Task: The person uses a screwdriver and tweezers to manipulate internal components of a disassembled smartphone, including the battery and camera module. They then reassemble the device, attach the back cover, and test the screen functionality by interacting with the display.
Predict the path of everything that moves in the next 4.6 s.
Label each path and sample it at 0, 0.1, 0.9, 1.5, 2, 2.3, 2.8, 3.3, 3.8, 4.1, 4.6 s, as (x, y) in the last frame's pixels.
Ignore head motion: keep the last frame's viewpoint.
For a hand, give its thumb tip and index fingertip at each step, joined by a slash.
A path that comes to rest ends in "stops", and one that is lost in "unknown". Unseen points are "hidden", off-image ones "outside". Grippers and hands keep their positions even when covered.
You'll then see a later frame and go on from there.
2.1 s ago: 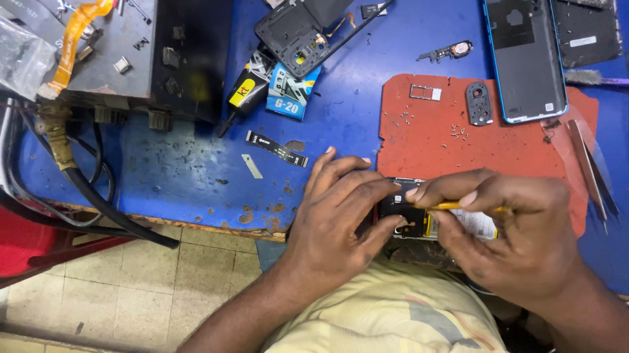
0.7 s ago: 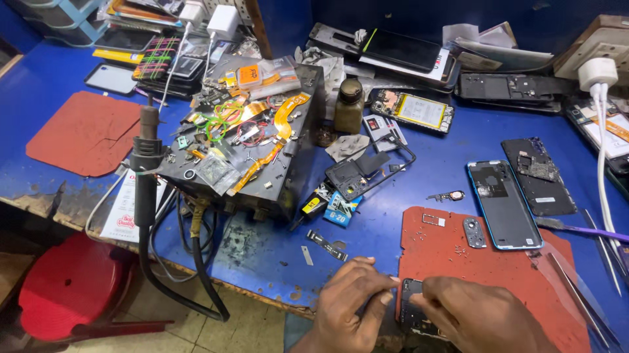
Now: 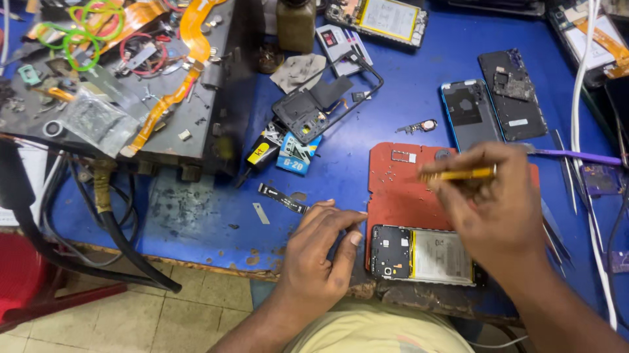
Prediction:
gold precision screwdriver: (458, 175) (446, 160) (438, 216) (430, 231) (413, 229) (399, 230) (399, 233) (420, 213) (428, 166) (435, 203) (429, 227)
left hand: (354, 233)/(359, 219) (356, 233)/(361, 217) (376, 240)/(370, 229) (382, 251)/(374, 216) (375, 248)/(370, 214) (374, 248)/(369, 214) (366, 242)/(365, 210) (366, 242)/(366, 212) (364, 230)/(361, 212) (370, 234)/(365, 212) (368, 234)/(363, 224)
right hand: (440, 183)/(463, 158) (433, 172)/(454, 146) (427, 229)/(458, 202) (413, 239)/(436, 216) (406, 235)/(423, 221) (399, 242)/(410, 224) (398, 238)/(402, 225) (396, 227)/(406, 208) (412, 173)/(434, 150) (421, 213)/(456, 192) (416, 235)/(449, 219)

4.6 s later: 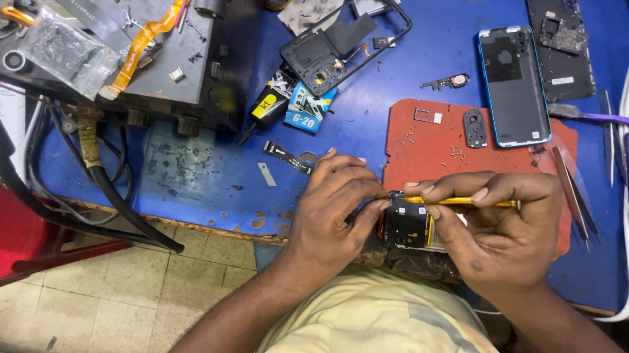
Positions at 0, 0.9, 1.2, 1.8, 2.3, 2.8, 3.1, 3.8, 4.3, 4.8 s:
gold precision screwdriver: (456, 201) (437, 255) (426, 256) (414, 252) (407, 247) (441, 233) (469, 221) (477, 172) (469, 209) (457, 218)
left hand: (383, 205)/(379, 194) (393, 256)/(409, 182) (390, 250)/(411, 180) (391, 261)/(412, 186) (389, 252)/(408, 179) (389, 254)/(406, 178) (394, 258)/(403, 176) (383, 208)/(380, 178) (389, 216)/(387, 207) (389, 216)/(387, 208)
right hand: (439, 209)/(483, 192) (422, 262)/(449, 252) (413, 263)/(439, 262) (406, 267)/(413, 247) (402, 263)/(422, 260) (406, 291)/(415, 279) (438, 228)/(456, 213) (454, 181)/(507, 161) (449, 213)/(501, 201) (437, 224)/(485, 210)

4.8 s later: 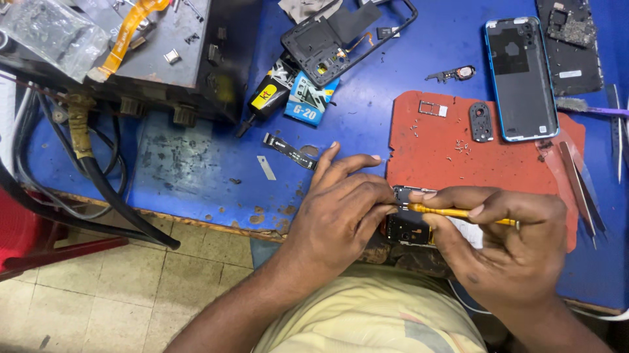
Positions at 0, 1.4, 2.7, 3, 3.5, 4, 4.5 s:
gold precision screwdriver: (459, 213) hidden (478, 130) (485, 143) (484, 184) (487, 196) (476, 206)
left hand: (389, 211)/(388, 203) (398, 255)/(407, 189) (403, 204)/(398, 174) (388, 198)/(386, 175) (403, 208)/(398, 195) (402, 211)/(397, 201) (395, 218)/(407, 186)
right hand: (438, 219)/(487, 204) (446, 266)/(467, 265) (460, 137)/(496, 118) (465, 150)/(511, 124) (468, 194)/(519, 170) (465, 204)/(521, 184) (451, 213)/(496, 195)

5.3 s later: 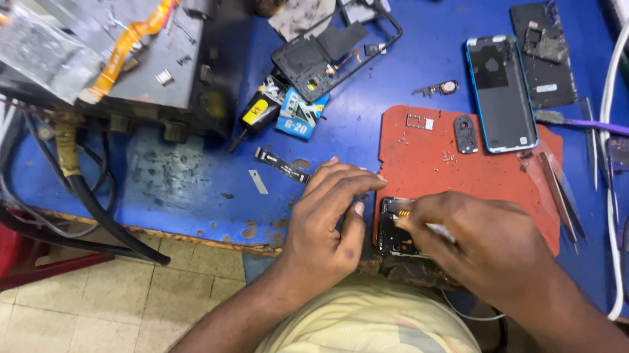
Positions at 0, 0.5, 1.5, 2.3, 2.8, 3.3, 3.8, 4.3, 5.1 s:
gold precision screwdriver: (407, 214) (426, 195) (470, 152) (450, 215) (458, 217) (454, 209) (458, 205) (457, 203) (459, 118)
left hand: (355, 208)/(376, 182) (352, 207)/(372, 184) (364, 203)/(378, 182) (385, 213)/(381, 203) (398, 229)/(390, 203) (395, 239)/(396, 220) (395, 242)/(400, 225) (393, 238)/(401, 221) (393, 225)/(396, 207)
right hand: (407, 233)/(418, 213) (393, 228)/(402, 201) (451, 159)/(490, 141) (426, 219)/(468, 203) (433, 224)/(472, 206) (442, 213)/(465, 211) (438, 213)/(456, 196) (438, 220)/(458, 197) (441, 124)/(473, 101)

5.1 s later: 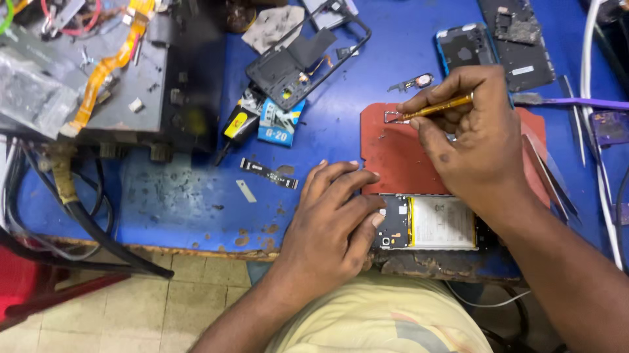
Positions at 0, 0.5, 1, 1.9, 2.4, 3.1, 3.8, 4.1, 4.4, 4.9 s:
gold precision screwdriver: (434, 109) (473, 165) (448, 201) (440, 228) (446, 227) (426, 225) (432, 118) (459, 154) (446, 186) (445, 189)
left hand: (379, 220)/(381, 202) (380, 214)/(368, 190) (374, 215)/(369, 202) (370, 215)/(379, 197) (370, 222)/(382, 203) (360, 218)/(378, 200) (355, 202)/(367, 192) (366, 202)/(364, 183) (381, 212)/(375, 195) (374, 209)/(369, 201)
right hand: (418, 116)/(446, 91) (452, 172)/(501, 147) (430, 212)/(476, 188) (436, 237)/(453, 231) (425, 238)/(443, 224) (428, 245)/(445, 231) (421, 124)/(448, 107) (443, 160)/(482, 140) (433, 195)/(477, 172) (431, 197)/(475, 179)

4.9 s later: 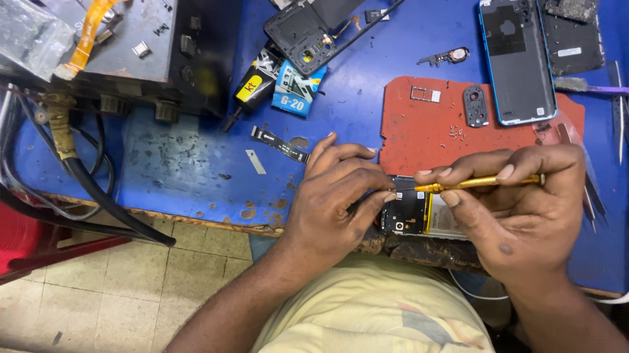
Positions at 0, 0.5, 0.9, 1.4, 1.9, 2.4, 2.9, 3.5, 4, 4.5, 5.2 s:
gold precision screwdriver: (472, 182) (484, 189) (449, 224) (428, 218) (438, 215) (449, 216) (458, 214) (437, 230) (414, 227) (414, 220) (435, 207)
left hand: (390, 198)/(386, 188) (386, 195)/(385, 186) (384, 187)/(381, 179) (376, 191)/(383, 182) (386, 202)/(385, 191) (391, 211)/(384, 199) (387, 212)/(379, 203) (373, 223)/(401, 183) (352, 206)/(379, 173) (350, 202)/(376, 171) (350, 197)/(374, 166)
right hand: (455, 191)/(509, 174) (467, 195)/(526, 181) (440, 232)/(469, 219) (423, 232)/(437, 225) (421, 231)/(439, 217) (427, 227)/(447, 206) (441, 220)/(473, 206) (427, 243)/(448, 234) (412, 243)/(437, 221) (405, 238)/(424, 220) (421, 220)/(440, 200)

